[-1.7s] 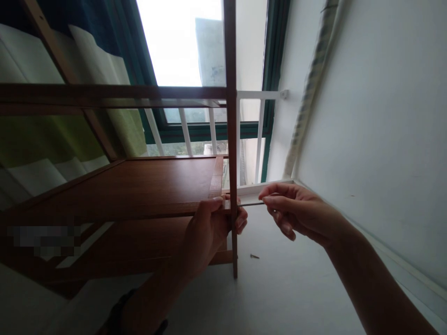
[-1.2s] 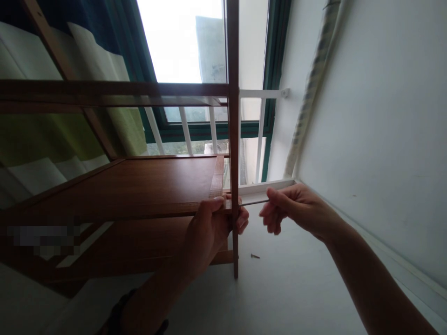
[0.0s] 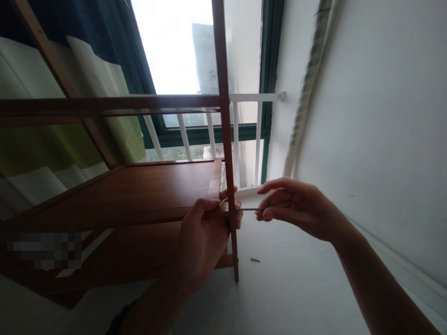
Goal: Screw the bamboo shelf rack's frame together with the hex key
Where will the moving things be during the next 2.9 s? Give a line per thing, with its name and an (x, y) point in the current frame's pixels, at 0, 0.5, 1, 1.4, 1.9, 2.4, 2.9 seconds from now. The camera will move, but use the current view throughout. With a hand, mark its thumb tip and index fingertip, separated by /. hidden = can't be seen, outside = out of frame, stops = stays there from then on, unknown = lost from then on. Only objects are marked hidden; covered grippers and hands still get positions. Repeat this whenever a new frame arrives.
bamboo shelf rack: (140, 178) (140, 179) (138, 179) (141, 179) (142, 178) (141, 179) (128, 179)
L-shaped metal hex key: (254, 209) (253, 206) (250, 207) (255, 207) (252, 208) (254, 205) (267, 200)
left hand: (220, 202)/(236, 192) (221, 202)/(232, 203) (222, 203)/(233, 202) (221, 203)/(231, 203) (222, 203)/(234, 201) (221, 204)/(230, 203) (225, 201)/(236, 199)
right hand: (271, 219)/(260, 201) (266, 211)/(261, 210) (261, 208)/(261, 217) (279, 218)/(267, 207) (262, 197)/(256, 197) (267, 202)/(262, 215) (277, 196)/(277, 217)

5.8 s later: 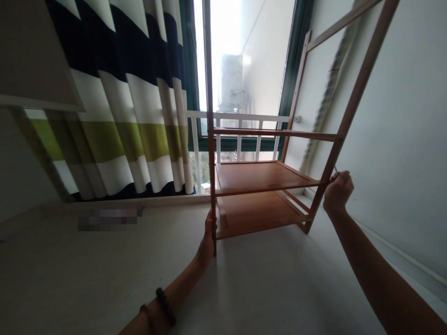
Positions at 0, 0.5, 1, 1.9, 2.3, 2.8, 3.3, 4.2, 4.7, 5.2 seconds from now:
L-shaped metal hex key: (336, 172) (331, 186) hidden hidden hidden (207, 211) (205, 205) (191, 253) stops
small metal screw: hidden hidden hidden (195, 210) (186, 209) (190, 211) (173, 206) (176, 247) (177, 255) (181, 228)
left hand: (208, 218)/(213, 210) (210, 222)/(214, 211) (209, 225)/(212, 217) (188, 230)/(194, 225) (183, 223)/(188, 217) (190, 219)/(193, 214) (174, 209)/(176, 205) (173, 252)/(173, 253) (177, 262)/(179, 259) (179, 234)/(180, 230)
right hand: (348, 172)/(333, 178) (340, 187)/(329, 194) (289, 217)/(285, 222) (203, 215)/(201, 228) (192, 211)/(195, 225) (197, 212)/(198, 225) (201, 209)/(194, 212) (181, 263)/(181, 248) (182, 262)/(181, 263) (196, 252)/(189, 242)

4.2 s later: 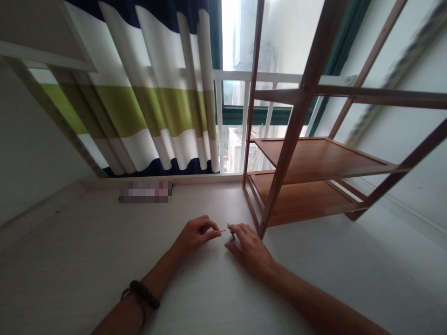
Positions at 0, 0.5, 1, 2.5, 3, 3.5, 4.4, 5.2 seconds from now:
bamboo shelf rack: (316, 147) (316, 147) (316, 147) (320, 150) (312, 144) (318, 139) (330, 131) (332, 151)
small metal screw: (223, 230) (227, 237) (232, 214) (240, 111) (243, 123) (247, 100) (242, 83) (244, 87)
left hand: (220, 233)/(219, 233) (227, 244)/(226, 240) (228, 218)/(228, 214) (238, 111)/(236, 114) (241, 123)/(237, 127) (247, 96)/(245, 102) (243, 79)/(241, 88) (244, 84)/(245, 92)
right hand: (229, 244)/(227, 229) (232, 244)/(229, 244) (257, 241)/(249, 231) (258, 83)/(269, 89) (277, 80)/(284, 103) unknown

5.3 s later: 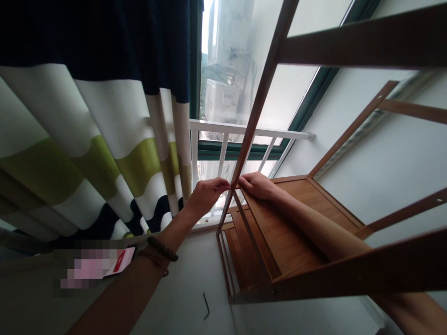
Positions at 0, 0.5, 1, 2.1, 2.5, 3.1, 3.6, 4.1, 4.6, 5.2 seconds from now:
bamboo shelf rack: (293, 225) (293, 225) (293, 226) (289, 219) stops
L-shaped metal hex key: (207, 306) (207, 306) (207, 306) (207, 306) (207, 306) (207, 306) (209, 308) (201, 289) (212, 241) (219, 192)
left hand: (231, 188)/(230, 188) (232, 188)/(231, 185) (231, 187)/(237, 187) (231, 189)/(236, 185) (226, 227)/(225, 221) (209, 320)/(204, 303) (208, 322)/(211, 312) (196, 297)/(204, 290) (204, 248)/(202, 239) (217, 194)/(215, 188)
right hand: (238, 178)/(240, 188) (237, 179)/(240, 189) (237, 179)/(241, 189) (241, 178)/(242, 182) (270, 215)/(268, 217) outside outside/(224, 323) (255, 332)/(251, 332) (329, 330)/(308, 323) (232, 187)/(234, 182)

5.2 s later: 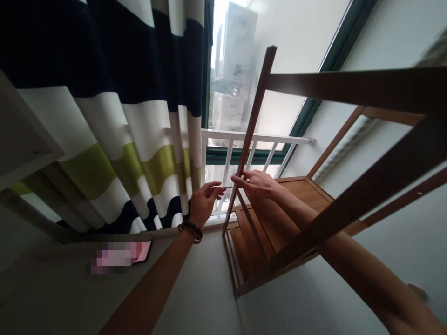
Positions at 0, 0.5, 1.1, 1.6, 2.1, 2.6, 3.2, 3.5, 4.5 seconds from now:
bamboo shelf rack: (290, 214) (295, 222) (294, 223) (295, 224) (295, 224) (294, 224) (292, 220) (292, 220) (290, 216)
left hand: (222, 188)/(221, 184) (222, 189)/(221, 186) (226, 185)/(225, 184) (226, 184)/(226, 184) (227, 185)/(228, 186) (227, 188)/(229, 187) (226, 184)/(226, 188) (228, 184)/(218, 195) (225, 181)/(223, 193)
right hand: (234, 181)/(237, 179) (232, 172)/(240, 187) stops

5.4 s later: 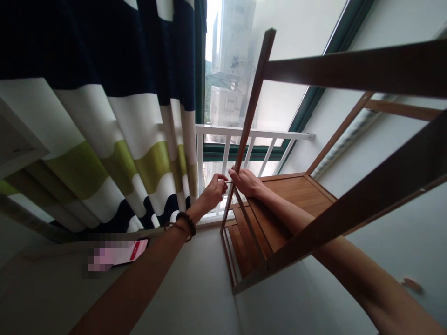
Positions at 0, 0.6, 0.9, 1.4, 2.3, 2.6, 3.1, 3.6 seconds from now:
left hand: (226, 181)/(226, 181) (227, 185)/(230, 184) (219, 176)/(224, 180) (216, 183)/(220, 187) (219, 184)/(224, 179) (218, 185)/(220, 180) (219, 188)/(219, 183) (218, 183)/(219, 189)

